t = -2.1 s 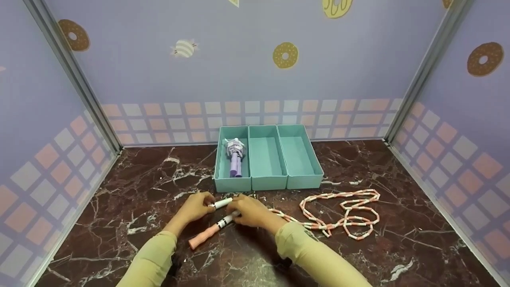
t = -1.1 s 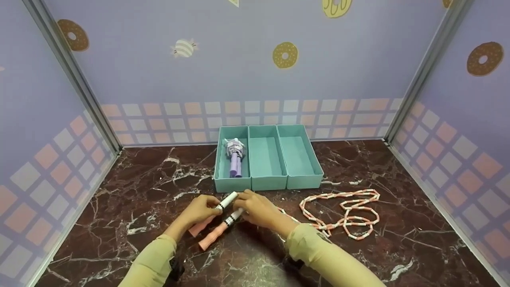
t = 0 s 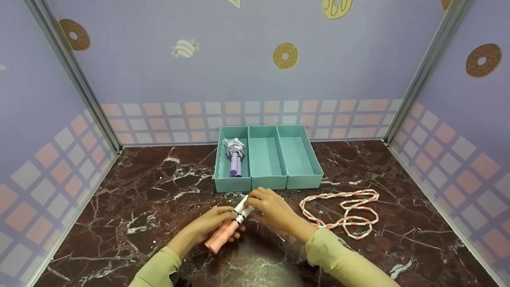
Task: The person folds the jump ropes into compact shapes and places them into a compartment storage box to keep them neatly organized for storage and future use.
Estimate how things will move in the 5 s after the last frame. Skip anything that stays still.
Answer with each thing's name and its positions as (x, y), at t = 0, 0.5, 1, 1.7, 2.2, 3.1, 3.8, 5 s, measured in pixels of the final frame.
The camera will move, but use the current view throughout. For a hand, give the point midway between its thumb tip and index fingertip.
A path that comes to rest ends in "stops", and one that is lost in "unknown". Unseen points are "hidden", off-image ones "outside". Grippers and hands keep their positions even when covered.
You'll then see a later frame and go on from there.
orange and white beaded jump rope: (240, 216) (240, 217) (240, 218) (236, 208) (227, 194) (209, 186) (232, 203) (262, 230)
left hand: (238, 212) (244, 219) (243, 223) (240, 214) (232, 198) (216, 188) (234, 206) (258, 235)
right hand: (247, 207) (250, 206) (250, 196) (260, 197) (268, 200) (269, 201) (263, 207) (252, 209)

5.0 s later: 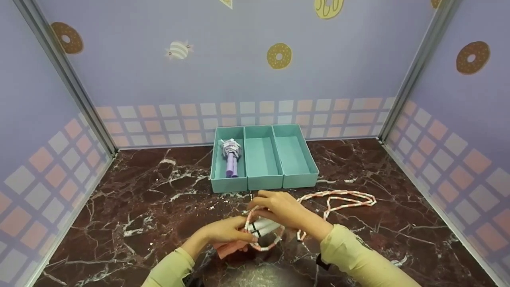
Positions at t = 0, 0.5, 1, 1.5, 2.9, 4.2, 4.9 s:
orange and white beaded jump rope: (258, 230) (259, 234) (253, 220) (247, 201) (248, 205) (264, 231) (267, 235)
left hand: (255, 234) (257, 230) (252, 213) (247, 205) (246, 209) (259, 235) (263, 220)
right hand: (248, 209) (254, 210) (262, 204) (261, 213) (259, 226) (261, 218) (265, 221)

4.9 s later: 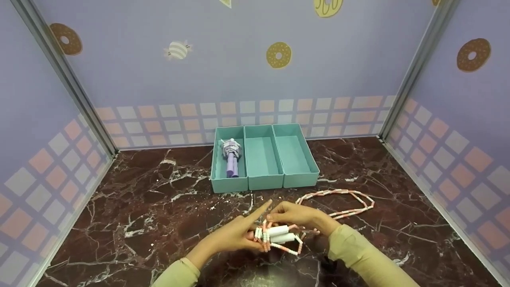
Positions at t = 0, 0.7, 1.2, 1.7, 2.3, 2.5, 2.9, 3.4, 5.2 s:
orange and white beaded jump rope: (269, 234) (269, 226) (264, 208) (254, 195) (244, 190) (243, 191) (242, 195) (251, 209) (272, 219)
left hand: (264, 220) (268, 224) (263, 209) (253, 194) (243, 190) (241, 191) (240, 195) (246, 211) (270, 215)
right hand: (266, 221) (268, 217) (272, 212) (266, 213) (264, 219) (265, 222) (268, 224) (267, 220) (272, 198)

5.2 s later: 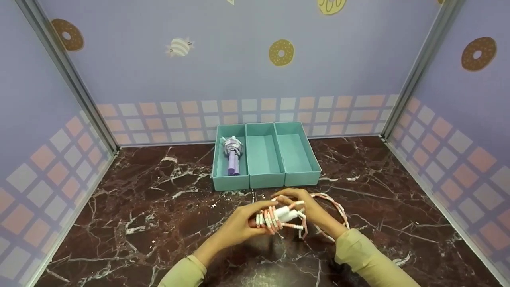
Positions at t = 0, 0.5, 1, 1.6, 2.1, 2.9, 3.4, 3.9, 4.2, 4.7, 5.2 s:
orange and white beaded jump rope: (273, 218) (267, 201) (257, 190) (251, 189) (253, 193) (266, 213) (276, 227) (277, 231) (277, 229) (275, 216) (271, 206)
left hand: (271, 214) (265, 200) (256, 189) (248, 187) (251, 193) (264, 212) (272, 228) (273, 217) (276, 219) (273, 214) (269, 203)
right hand: (274, 196) (272, 204) (271, 209) (271, 215) (271, 219) (273, 211) (275, 205) (278, 202) (279, 201) (278, 207) (274, 210)

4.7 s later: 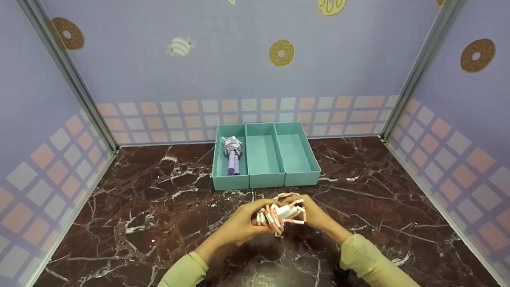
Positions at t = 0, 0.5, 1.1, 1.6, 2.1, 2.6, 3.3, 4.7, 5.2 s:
orange and white beaded jump rope: (275, 216) (271, 206) (265, 194) (263, 194) (262, 195) (263, 199) (275, 224) (276, 217) (271, 205)
left hand: (273, 213) (269, 202) (263, 191) (260, 189) (260, 190) (260, 193) (272, 216) (275, 212) (268, 201)
right hand: (277, 207) (274, 210) (271, 217) (271, 220) (275, 222) (277, 216) (280, 206) (281, 205) (281, 209)

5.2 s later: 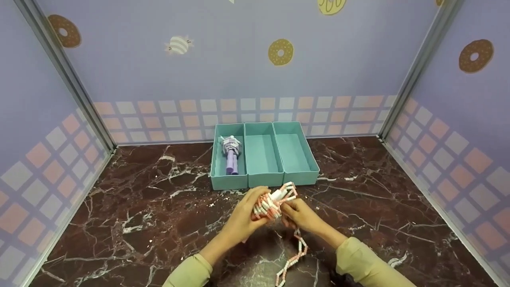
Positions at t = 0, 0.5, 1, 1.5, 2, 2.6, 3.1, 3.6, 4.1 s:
orange and white beaded jump rope: (270, 205) (269, 198) (259, 190) (260, 194) (267, 207) (271, 220) (276, 225) (281, 229) (279, 220)
left hand: (267, 201) (267, 196) (258, 188) (258, 191) (263, 200) (270, 214) (273, 213) (280, 226) (274, 215)
right hand: (280, 209) (279, 201) (266, 211) (275, 217) (278, 215) (279, 207) (279, 207) (282, 208) (279, 201)

